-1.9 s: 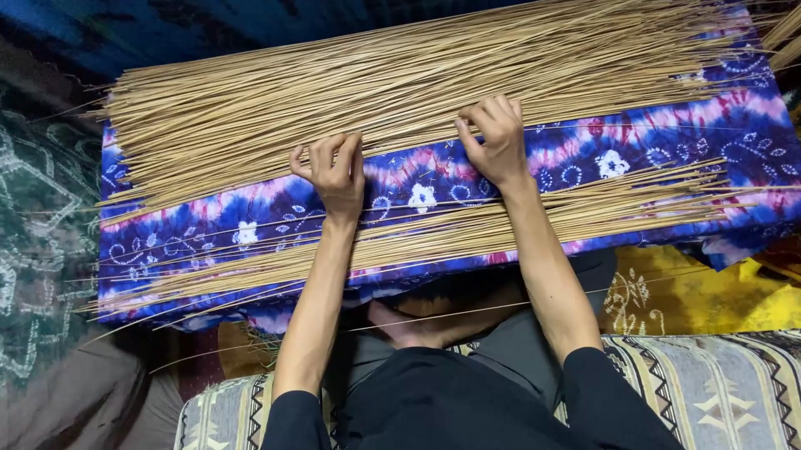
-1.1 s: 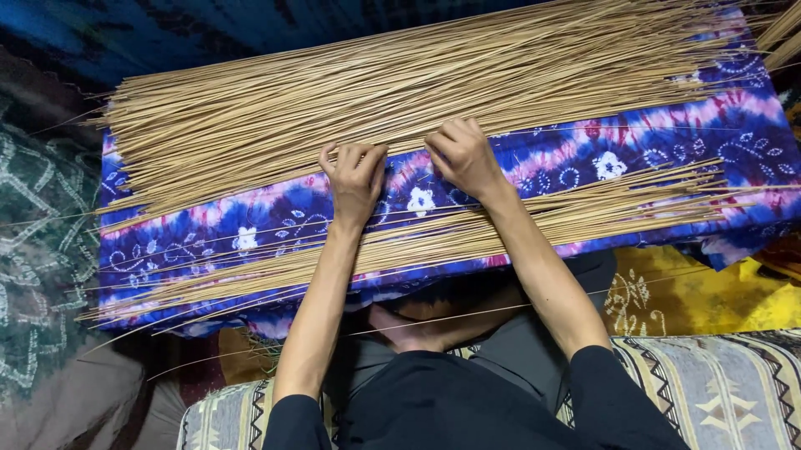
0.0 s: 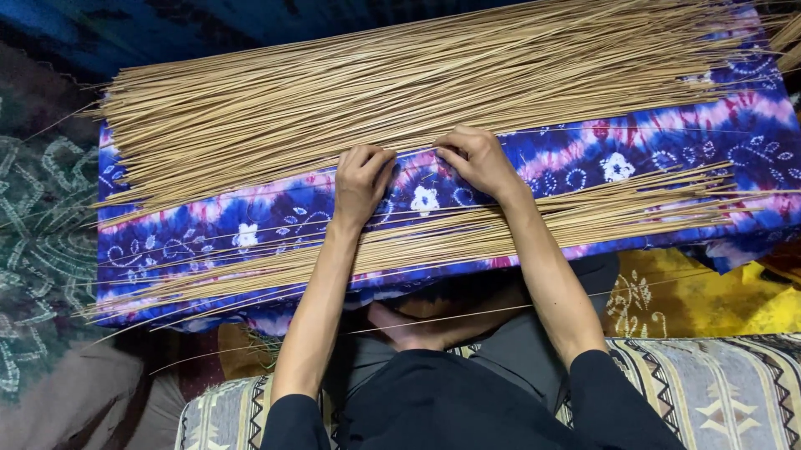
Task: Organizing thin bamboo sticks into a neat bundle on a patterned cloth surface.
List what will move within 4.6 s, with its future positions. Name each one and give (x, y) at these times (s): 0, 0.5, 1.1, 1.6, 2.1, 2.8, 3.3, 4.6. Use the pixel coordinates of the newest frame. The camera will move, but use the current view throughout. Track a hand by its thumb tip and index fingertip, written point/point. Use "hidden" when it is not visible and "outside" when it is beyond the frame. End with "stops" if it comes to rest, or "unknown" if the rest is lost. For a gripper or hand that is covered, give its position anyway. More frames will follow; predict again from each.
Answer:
right hand: (436, 151)/(432, 145) (454, 142)/(441, 138) (449, 142)/(444, 136) (448, 142)/(447, 140) (445, 147)/(442, 144) (454, 143)/(454, 141) (451, 150)/(450, 146) (430, 158)/(432, 156)

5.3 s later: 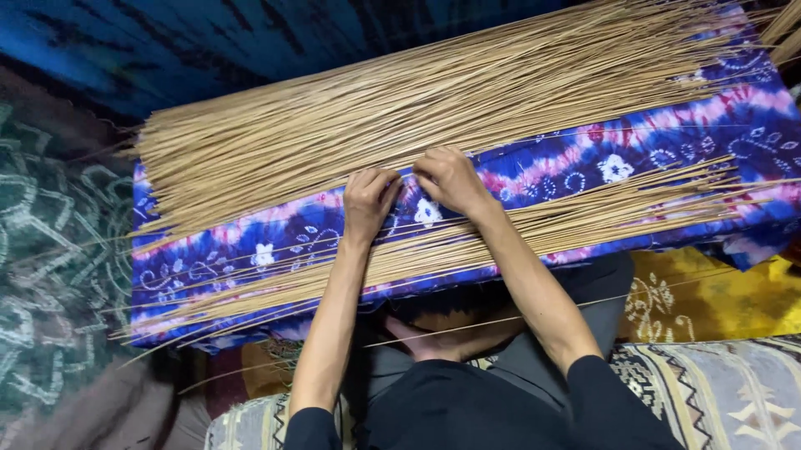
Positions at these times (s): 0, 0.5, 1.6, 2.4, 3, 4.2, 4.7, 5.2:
right hand: (416, 177)/(415, 174) (414, 179)/(414, 176) (425, 175)/(429, 174) (416, 182)/(419, 180) (428, 176)/(432, 174) (411, 185)/(418, 184) (411, 186)/(417, 185) (417, 183)/(424, 181)

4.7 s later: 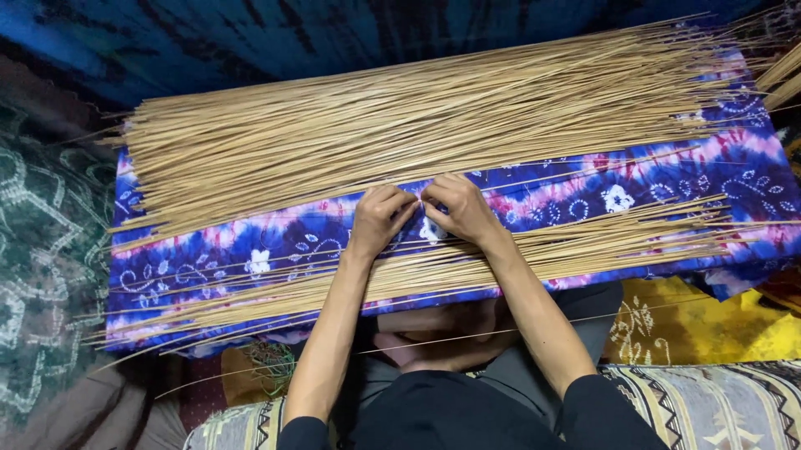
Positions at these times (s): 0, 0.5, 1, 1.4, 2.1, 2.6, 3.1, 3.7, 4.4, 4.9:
left hand: (416, 203)/(416, 201) (412, 201)/(413, 200) (407, 206)/(409, 204) (407, 209)/(408, 208) (409, 208)/(410, 206) (407, 209)/(408, 208) (406, 210)/(408, 206) (405, 204)/(405, 202) (407, 208)/(408, 205) (357, 184)/(357, 183)
right hand: (420, 203)/(426, 203) (426, 199)/(432, 198) (429, 197)/(434, 197) (420, 202)/(428, 201) (416, 205)/(422, 204) (413, 208)/(418, 206) (413, 208)/(417, 206) (431, 195)/(437, 196) (414, 205)/(416, 204) (439, 179)/(440, 181)

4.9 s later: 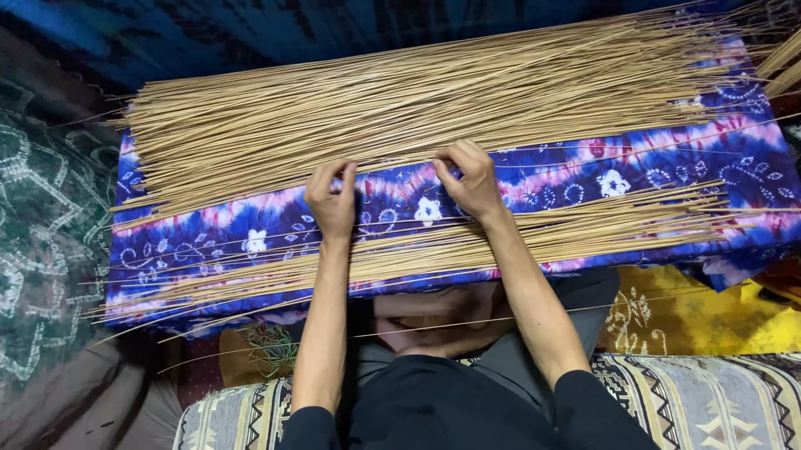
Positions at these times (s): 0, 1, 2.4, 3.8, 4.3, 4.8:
left hand: (353, 164)/(352, 163) (383, 176)/(385, 174) (391, 181)/(394, 177) (383, 177)/(382, 176) (385, 179)/(385, 175) (398, 182)/(398, 178)
right hand: (434, 161)/(435, 163) (420, 174)/(423, 174) (415, 179)/(416, 177) (433, 166)/(437, 166) (427, 170)/(429, 170) (419, 177)/(422, 178)

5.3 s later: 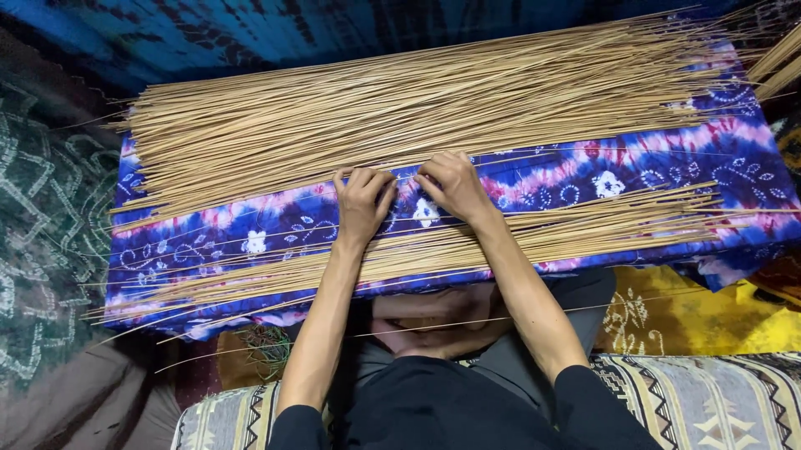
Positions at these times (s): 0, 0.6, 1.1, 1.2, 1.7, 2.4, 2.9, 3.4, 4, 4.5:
few thin bamboo sticks: (409, 176) (417, 168) (433, 203) (436, 218) (438, 222) hidden hidden hidden hidden hidden
thin bamboo stick: hidden hidden hidden hidden hidden hidden hidden hidden (382, 2) (176, 140)
left hand: (395, 182)/(394, 181) (393, 178)/(392, 177) (400, 210)/(401, 208) (374, 222)/(377, 221) (305, 245)/(305, 235) (394, 159)/(395, 156) (388, 155)/(392, 148) (379, 151)/(384, 149) (349, 98)/(367, 93) (418, 170)/(411, 149)
right hand: (416, 177)/(421, 177) (572, 135)/(580, 143) (487, 198)/(485, 197) (519, 200)/(520, 199) (598, 197)/(593, 193) (472, 132)/(472, 130) (472, 123)/(476, 124) (421, 144)/(427, 141) (420, 147)/(413, 133) (550, 142)/(549, 144)

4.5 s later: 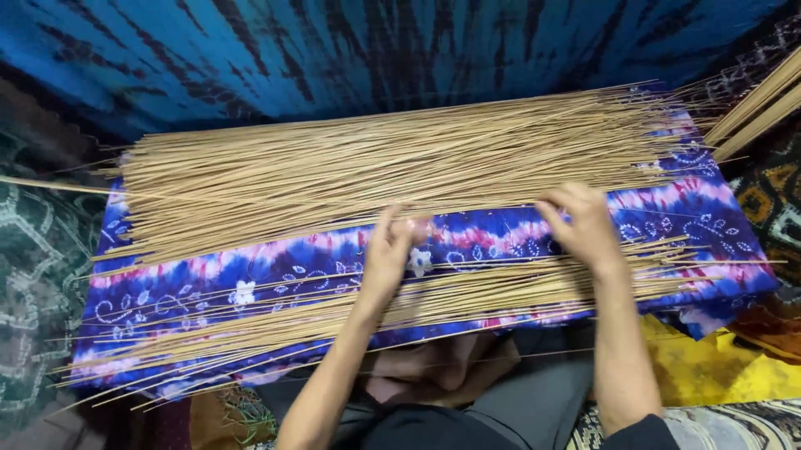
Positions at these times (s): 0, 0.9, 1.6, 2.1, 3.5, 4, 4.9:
thin bamboo stick: (175, 199) (416, 213) (418, 217) (425, 216) (418, 218) stops
left hand: (414, 229)/(406, 207) (405, 217)/(407, 215) (406, 222)/(410, 219) (411, 225)/(417, 221) (402, 223)/(406, 220) stops
right hand: (536, 202)/(534, 204) (448, 207)/(450, 206) (438, 218)/(437, 216) (448, 216)/(448, 216) (437, 215)/(439, 216) (440, 217)/(442, 216) (435, 222)/(440, 223)

